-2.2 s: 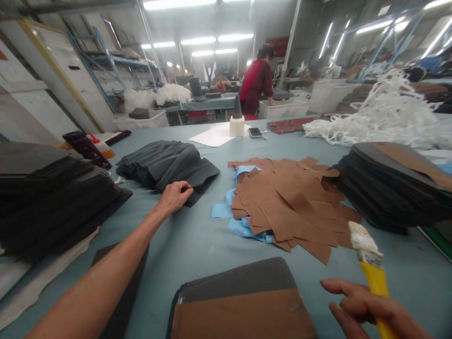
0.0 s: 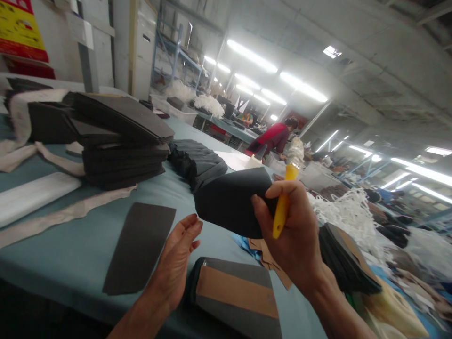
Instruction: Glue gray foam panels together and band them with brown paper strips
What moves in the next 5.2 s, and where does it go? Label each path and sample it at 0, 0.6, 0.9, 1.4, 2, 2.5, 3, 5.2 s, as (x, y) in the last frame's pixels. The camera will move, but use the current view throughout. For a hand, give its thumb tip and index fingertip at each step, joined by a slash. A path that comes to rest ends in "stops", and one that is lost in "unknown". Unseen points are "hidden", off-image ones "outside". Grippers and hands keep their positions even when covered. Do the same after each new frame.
yellow-handled glue brush: (287, 186) (309, 238) (314, 283) (304, 292) (304, 303) (304, 301) (301, 303) (249, 236)
dark gray fabric piece: (235, 201) (247, 244) (250, 278) (243, 290) (236, 288) (232, 287) (231, 288) (243, 300)
tapered gray foam panel: (140, 247) (140, 247) (140, 247) (140, 247) (140, 247) (140, 247) (140, 247) (148, 242)
left hand: (202, 220)/(199, 217) (223, 236)/(208, 241) (235, 268)/(221, 264) (228, 275)/(208, 287) (216, 275)/(201, 288) (211, 277)/(192, 290) (212, 277)/(192, 290) (149, 255)/(152, 246)
right hand: (259, 198)/(268, 200) (281, 238)/(293, 237) (290, 278)/(299, 282) (284, 293)/(290, 294) (282, 297)/(291, 301) (280, 295)/(289, 299) (278, 296)/(289, 299) (252, 214)/(239, 233)

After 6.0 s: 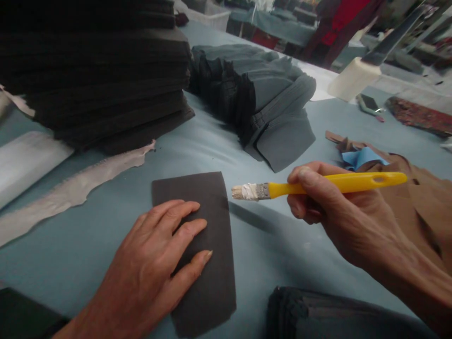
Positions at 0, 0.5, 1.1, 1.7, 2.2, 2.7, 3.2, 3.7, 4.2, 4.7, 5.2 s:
yellow-handled glue brush: (321, 185) (291, 159) (281, 153) (276, 153) (280, 156) (285, 168) (295, 194) (304, 226) (314, 266) (329, 321) (323, 325)
left hand: (199, 244)/(205, 226) (201, 247)/(208, 215) (199, 248)/(207, 216) (204, 247)/(208, 216) (203, 243)/(209, 216) (206, 244)/(209, 212) (205, 243)/(209, 212) (207, 246)/(210, 212) (210, 247)/(212, 212) (211, 247)/(211, 210) (214, 249)/(211, 209)
right hand: (289, 164)/(290, 195) (262, 145)/(266, 168) (253, 141)/(257, 163) (244, 142)/(252, 164) (245, 152)/(253, 174) (245, 164)/(256, 193) (249, 183)/(265, 219) (242, 212)/(271, 247) (240, 249)/(279, 292) (247, 299)/outside (252, 307)/outside

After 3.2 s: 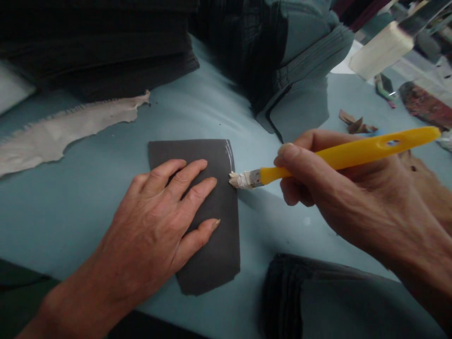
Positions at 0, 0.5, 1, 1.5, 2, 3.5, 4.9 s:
yellow-handled glue brush: (333, 158) (348, 193) (362, 235) (377, 290) (361, 292) (289, 138) (426, 28)
left hand: (209, 213)/(213, 182) (212, 215)/(214, 181) (214, 216)/(216, 182) (215, 217)/(215, 180) (218, 218)/(215, 179) (210, 213)/(212, 181) (209, 212)/(212, 180)
right hand: (268, 148)/(289, 186) (265, 178)/(293, 216) (261, 217)/(303, 260) (270, 267)/(313, 321) (272, 274)/outside (258, 142)/(279, 175) (342, 34)/(356, 70)

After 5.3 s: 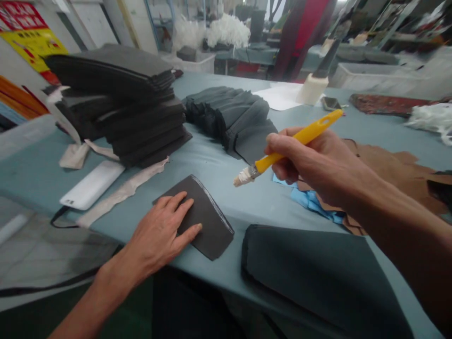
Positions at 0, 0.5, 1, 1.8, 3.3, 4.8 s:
yellow-handled glue brush: (290, 148) (312, 172) (299, 179) (256, 192) (225, 195) (223, 165)
tapered gray foam panel: (194, 217) (196, 210) (191, 208) (194, 213) stops
left hand: (197, 225)/(194, 202) (200, 213)/(185, 202) (197, 217)/(190, 206) (204, 220)/(201, 201) (203, 237)/(200, 208) (193, 237)/(199, 207)
right hand: (263, 144)/(269, 159) (277, 163)/(291, 187) (264, 167)/(276, 188) (231, 191)/(241, 209) (212, 196)/(220, 214) (212, 165)/(217, 178)

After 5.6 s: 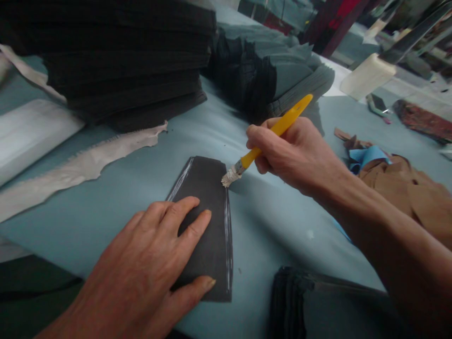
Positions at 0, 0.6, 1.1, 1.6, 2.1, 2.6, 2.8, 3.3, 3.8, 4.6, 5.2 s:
yellow-handled glue brush: (268, 139) (265, 127) (265, 122) (298, 123) (290, 161) (314, 174) (292, 174) (285, 212) (306, 229) (298, 244) (304, 251)
left hand: (187, 262)/(209, 221) (190, 261)/(210, 222) (191, 259)/(210, 220) (195, 260)/(210, 219) (195, 260)/(208, 219) (199, 263)/(208, 216) (200, 263)/(207, 216) (205, 267)/(209, 217) stops
right hand: (247, 137)/(254, 157) (245, 126)/(252, 145) (244, 119)/(249, 139) (257, 113)/(264, 142) (248, 148)/(263, 179) (254, 157)/(275, 195) (246, 161)/(264, 191) (244, 209)/(254, 214) (253, 230)/(261, 232) (262, 238)/(259, 243) (269, 244)/(259, 244)

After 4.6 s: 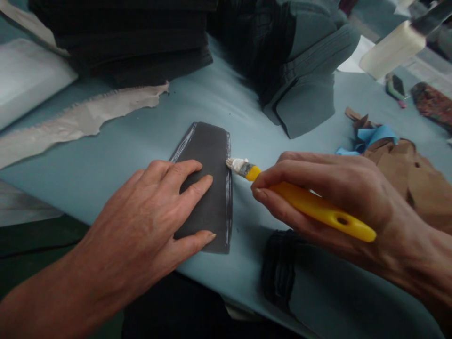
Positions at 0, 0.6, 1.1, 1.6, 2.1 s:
yellow-handled glue brush: (297, 198) (301, 203) (297, 206) (310, 245) (327, 296)
right hand: (262, 194)/(258, 200) (267, 199)/(258, 201) (271, 204)/(257, 208) (280, 233)/(273, 245) (291, 269)/(274, 290)

